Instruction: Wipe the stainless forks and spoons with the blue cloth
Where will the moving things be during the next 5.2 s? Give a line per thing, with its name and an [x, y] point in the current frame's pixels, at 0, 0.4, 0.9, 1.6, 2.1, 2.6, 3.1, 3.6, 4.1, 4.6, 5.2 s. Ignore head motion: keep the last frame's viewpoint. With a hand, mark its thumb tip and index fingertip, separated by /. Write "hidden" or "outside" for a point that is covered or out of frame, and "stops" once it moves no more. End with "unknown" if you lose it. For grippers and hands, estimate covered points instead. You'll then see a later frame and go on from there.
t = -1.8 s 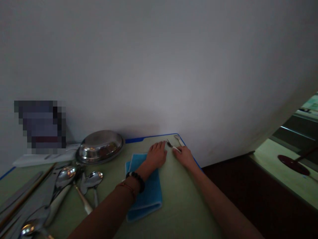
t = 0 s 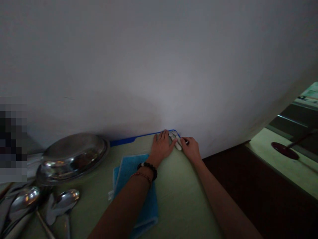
blue cloth: [139, 199] [139, 199] [136, 197] [116, 214] stops
white-handled fork: [17, 232] [17, 232] [17, 232] [17, 232] [17, 232] [17, 232] [17, 232] hidden hidden hidden outside
white-handled utensil: [179, 139] [178, 141] [176, 144] stops
stainless steel spoon: [67, 212] [67, 212] [67, 212] outside outside outside outside outside stops
stainless steel spoon: [40, 218] [40, 218] [40, 218] outside outside outside outside outside outside outside hidden
bunch of stainless cutlery: [11, 209] [11, 209] outside outside outside outside outside outside outside outside outside
left hand: [174, 141]/[170, 133] [155, 148]/[155, 144] outside outside outside outside unknown
right hand: [180, 139]/[181, 135] [170, 148]/[169, 142] [80, 229]/[88, 207] unknown

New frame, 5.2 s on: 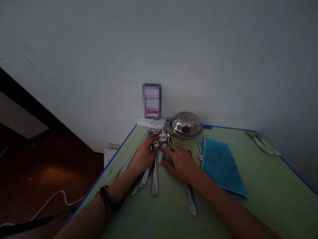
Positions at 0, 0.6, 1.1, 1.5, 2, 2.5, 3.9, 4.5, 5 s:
blue cloth: [222, 167] [222, 167] [222, 167] [222, 167] [222, 167] [222, 167] [222, 167] [244, 159] [232, 137]
white-handled fork: [162, 150] [175, 147] [177, 151] [169, 148] [182, 145] [168, 143] [203, 112] [203, 109] [202, 95]
stainless steel spoon: [190, 190] [190, 190] [190, 184] [172, 173] [172, 159] stops
stainless steel spoon: hidden hidden [175, 160] [167, 161] [165, 158] hidden hidden hidden hidden
bunch of stainless cutlery: [147, 169] [147, 171] [146, 171] [147, 172] [147, 170] [147, 169] [186, 156] stops
left hand: [156, 148]/[161, 138] [157, 145]/[159, 138] [161, 151]/[157, 138] [162, 152]/[157, 138] [172, 164]/[170, 144] [154, 180]/[158, 144] [208, 113]/[206, 123] [214, 118]/[204, 121] [222, 112]/[209, 118]
right hand: [163, 161]/[162, 150] [176, 152]/[172, 147] [185, 164]/[176, 154] [171, 154]/[164, 146] [184, 154]/[182, 153] [171, 149]/[169, 142] [230, 139]/[230, 137] [239, 141]/[231, 131] [252, 116]/[248, 104]

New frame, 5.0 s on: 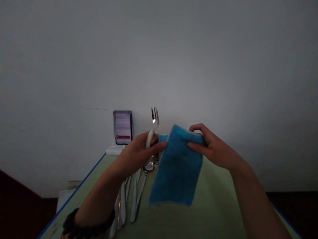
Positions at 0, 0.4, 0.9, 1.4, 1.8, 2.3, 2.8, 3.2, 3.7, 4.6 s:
blue cloth: [178, 166] [178, 165] [191, 177] [179, 173] [169, 168] [201, 156] [177, 151] [185, 155] [191, 162] [194, 162]
white-handled fork: [152, 131] [159, 132] [159, 134] [161, 135] [157, 131] [162, 145] [164, 149] [166, 154] [169, 154] [166, 150]
left hand: [167, 145]/[159, 150] [168, 144]/[165, 143] [167, 146]/[167, 144] [169, 140]/[169, 151] [171, 146]/[163, 143] [165, 149]/[162, 157] [168, 154]/[169, 158] [171, 155]/[170, 160] [173, 156]/[172, 160] [169, 155]/[169, 153]
right hand: [190, 145]/[189, 134] [194, 149]/[192, 145] [205, 156]/[198, 152] [179, 147]/[180, 149] [180, 145]/[182, 129] [197, 136]/[196, 136] [177, 145]/[175, 152] [173, 154]/[174, 138] [179, 143]/[182, 154] [185, 145]/[180, 145]

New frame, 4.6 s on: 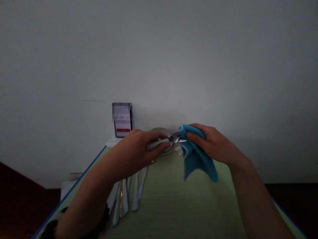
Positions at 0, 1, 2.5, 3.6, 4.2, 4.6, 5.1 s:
white-handled fork: [167, 141] [169, 148] [170, 144] [176, 150] stops
left hand: [170, 146]/[170, 144] [171, 151]/[170, 148] [171, 147]/[163, 151] [177, 163]/[163, 174] stops
right hand: [186, 135]/[181, 136] [184, 148]/[172, 131] [182, 146]/[179, 148] [190, 130]/[195, 148] [184, 143]/[185, 149] [188, 145]/[187, 150] [186, 146]/[188, 150]

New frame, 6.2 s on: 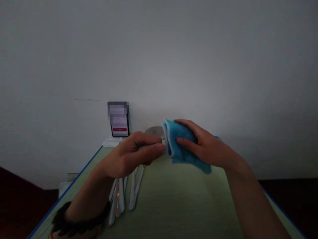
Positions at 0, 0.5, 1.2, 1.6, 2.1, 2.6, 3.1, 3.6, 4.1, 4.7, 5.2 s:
blue cloth: [184, 145] [186, 144] [179, 139] [165, 122] [181, 134] [183, 136] [181, 143] [189, 139] [181, 136] [187, 153] [195, 164]
white-handled fork: [163, 143] [167, 146] [166, 155] [157, 140] [161, 141] [164, 141] [168, 143] [166, 140] [167, 139] [170, 144] [166, 146]
left hand: [164, 148]/[148, 163] [168, 153]/[153, 165] [178, 164]/[160, 175] [163, 146]/[147, 161] [166, 152]/[159, 162] [165, 154]/[156, 165] [173, 157]/[158, 166] [170, 153]/[159, 162] [169, 153]/[155, 164] [169, 158]/[153, 169] [165, 150]/[167, 146]
right hand: [178, 139]/[173, 123] [180, 134]/[180, 142] [179, 123]/[180, 119] [171, 137]/[171, 111] [190, 126]/[186, 129] [185, 128]/[177, 128] [180, 133]/[184, 124] [195, 125]/[193, 123] [176, 134]/[173, 123] [178, 133]/[179, 138] [181, 148]/[179, 150]

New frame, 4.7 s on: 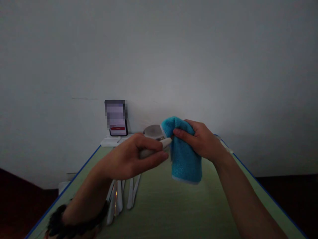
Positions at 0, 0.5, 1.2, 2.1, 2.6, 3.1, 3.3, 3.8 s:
blue cloth: [184, 151] [192, 162] [189, 165] [183, 164] [183, 164] [181, 166] [185, 170] [178, 163]
white-handled fork: [166, 143] [163, 144] [159, 144] [157, 150] [156, 152] [161, 154] [162, 155] [161, 157]
left hand: [165, 156]/[148, 168] [162, 149]/[163, 145] [156, 148]/[155, 142] [159, 156]/[158, 159] [159, 153]/[155, 158] [163, 154]/[158, 161] [164, 153]/[160, 162] [164, 156]/[158, 166]
right hand: [174, 132]/[176, 136] [177, 147]/[175, 149] [175, 149]/[169, 148] [168, 144]/[169, 148] [173, 147]/[172, 151] [171, 147]/[175, 155] stops

